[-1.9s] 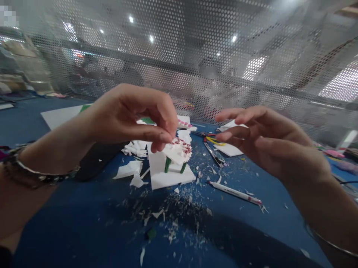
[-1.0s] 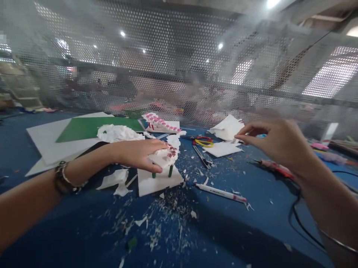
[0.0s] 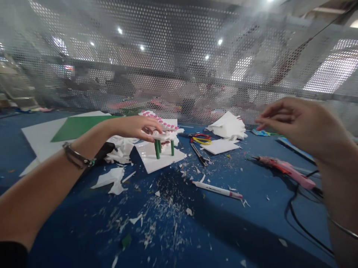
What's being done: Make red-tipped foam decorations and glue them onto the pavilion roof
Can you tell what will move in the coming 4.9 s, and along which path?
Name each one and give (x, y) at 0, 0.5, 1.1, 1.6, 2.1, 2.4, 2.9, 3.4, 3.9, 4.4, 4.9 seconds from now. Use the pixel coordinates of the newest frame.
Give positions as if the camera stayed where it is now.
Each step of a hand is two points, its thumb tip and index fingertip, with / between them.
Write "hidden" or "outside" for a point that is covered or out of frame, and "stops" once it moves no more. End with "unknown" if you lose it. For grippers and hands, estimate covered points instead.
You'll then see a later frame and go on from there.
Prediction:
white foam pavilion model with green pillars: (161, 147) (146, 151) (139, 144) (143, 146) (144, 146) (144, 146) (145, 146) (151, 135) (177, 143) stops
crumpled white tissue piece: (175, 140) (175, 140) (175, 140) (175, 140) (175, 140) (175, 140) (170, 145) (184, 133) (220, 122) (207, 167) (177, 229)
left hand: (157, 140)/(163, 137) (134, 136)/(145, 134) (125, 132)/(133, 124) (127, 134)/(137, 128) (126, 134)/(136, 128) (125, 133)/(135, 127) (126, 131)/(136, 127) (137, 127)/(144, 121) (173, 141)/(181, 134) (171, 175)/(174, 179) (151, 225)/(159, 232)
right hand: (256, 120)/(261, 121) (252, 121)/(258, 128) (256, 127)/(255, 129) (231, 138)/(230, 140) (193, 133)/(195, 134) (175, 142)/(175, 140) (167, 149)/(166, 145) (185, 127)/(185, 123) (238, 116)/(233, 121) (231, 158)/(222, 165) (225, 205)/(228, 215)

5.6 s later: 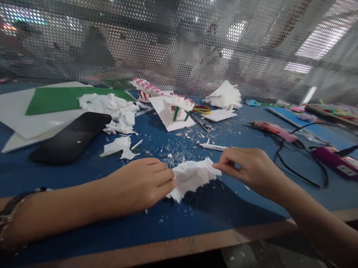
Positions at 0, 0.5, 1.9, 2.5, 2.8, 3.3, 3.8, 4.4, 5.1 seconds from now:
crumpled white tissue piece: (192, 176) (190, 168) (186, 167) (185, 163) (180, 164) (177, 165) (179, 152) (185, 159) (180, 158)
left hand: (169, 185)/(174, 186) (168, 192)/(161, 198) (167, 192)/(166, 184) (185, 153)/(181, 163) (186, 152)/(178, 160) (184, 156)/(178, 163) (170, 156)/(172, 160) (176, 191)/(176, 195) (173, 181)/(170, 190)
right hand: (213, 162)/(225, 173) (170, 200)/(173, 195) (177, 185)/(176, 189) (191, 155)/(180, 150) (182, 163)/(178, 160) (183, 158)/(180, 162) (194, 151)/(188, 159) (189, 195)/(186, 183) (180, 185)/(181, 184)

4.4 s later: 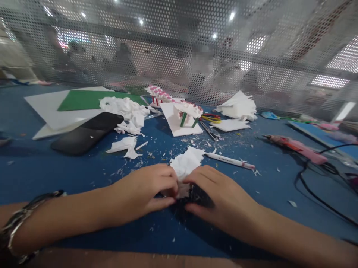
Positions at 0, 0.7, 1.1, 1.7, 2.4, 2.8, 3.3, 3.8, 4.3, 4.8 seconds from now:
crumpled white tissue piece: (185, 165) (181, 164) (179, 164) (179, 165) (181, 163) (181, 162) (178, 172) (177, 176) (178, 190) (185, 190)
left hand: (171, 199)/(172, 203) (170, 187)/(165, 196) (167, 186)/(164, 192) (161, 188)/(172, 181) (170, 186)/(169, 192) (174, 177)/(171, 184) (176, 166)/(175, 172) (179, 167)/(177, 173) (179, 178)/(182, 185) (180, 182)/(180, 189)
right hand: (185, 206)/(183, 192) (178, 193)/(178, 192) (178, 187)/(181, 193) (182, 187)/(182, 188) (180, 187)/(178, 190) (181, 178)/(181, 183) (181, 177)/(178, 164) (180, 176)/(178, 174) (182, 176)/(182, 180) (183, 179)/(184, 181)

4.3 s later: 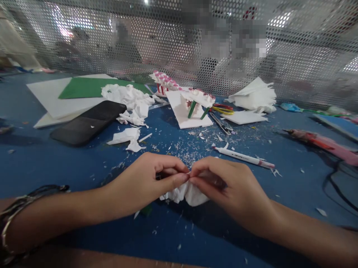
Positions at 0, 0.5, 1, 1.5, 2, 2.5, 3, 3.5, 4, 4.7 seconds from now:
crumpled white tissue piece: (186, 192) (195, 192) (188, 196) (188, 194) (186, 201) (186, 207) (193, 201) (187, 198) (185, 199) (185, 195)
left hand: (186, 177)/(190, 186) (188, 182)/(188, 191) (184, 178)/(185, 193) (185, 172)/(181, 192) (184, 176)/(184, 194) (190, 192)/(191, 200) (183, 186)/(186, 201) (185, 182)/(188, 191) (183, 181)/(186, 191) (184, 178)/(186, 187)
right hand: (190, 176)/(190, 181) (191, 180)/(194, 182) (193, 176)/(194, 183) (191, 183)/(192, 183) (189, 190)/(191, 192) (195, 192)/(203, 200) (193, 185)/(197, 192) (193, 181)/(192, 168) (192, 189)/(189, 188) (196, 183)/(192, 185)

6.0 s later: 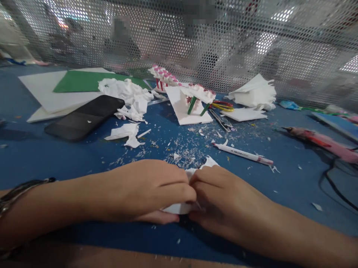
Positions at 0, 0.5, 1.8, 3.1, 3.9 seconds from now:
crumpled white tissue piece: (186, 201) (180, 188) (188, 157) (189, 163) (189, 159)
left hand: (182, 213)/(185, 211) (177, 198)/(196, 179) (188, 191)/(187, 198) (179, 192)/(191, 189) (185, 188)/(187, 197)
right hand: (191, 213)/(190, 208) (199, 198)/(196, 201) (193, 193)/(192, 196) (200, 191)/(195, 188) (195, 191)/(196, 193)

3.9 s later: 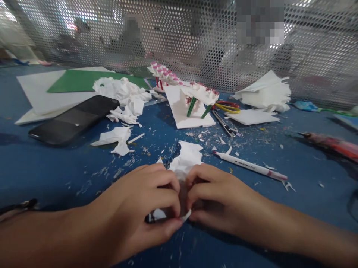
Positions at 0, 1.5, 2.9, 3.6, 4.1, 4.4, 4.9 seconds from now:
crumpled white tissue piece: (182, 173) (182, 181) (181, 196) (183, 197) stops
left hand: (175, 211)/(175, 225) (163, 212)/(182, 208) (176, 195)/(180, 207) (177, 197)/(178, 209) (181, 204)/(179, 214) (182, 204)/(179, 214) (178, 193)/(179, 203)
right hand: (187, 216)/(187, 219) (191, 213)/(187, 207) (181, 218)/(182, 216) (182, 214)/(182, 213) (184, 204)/(187, 214) (187, 203)/(187, 212) (194, 197)/(192, 209)

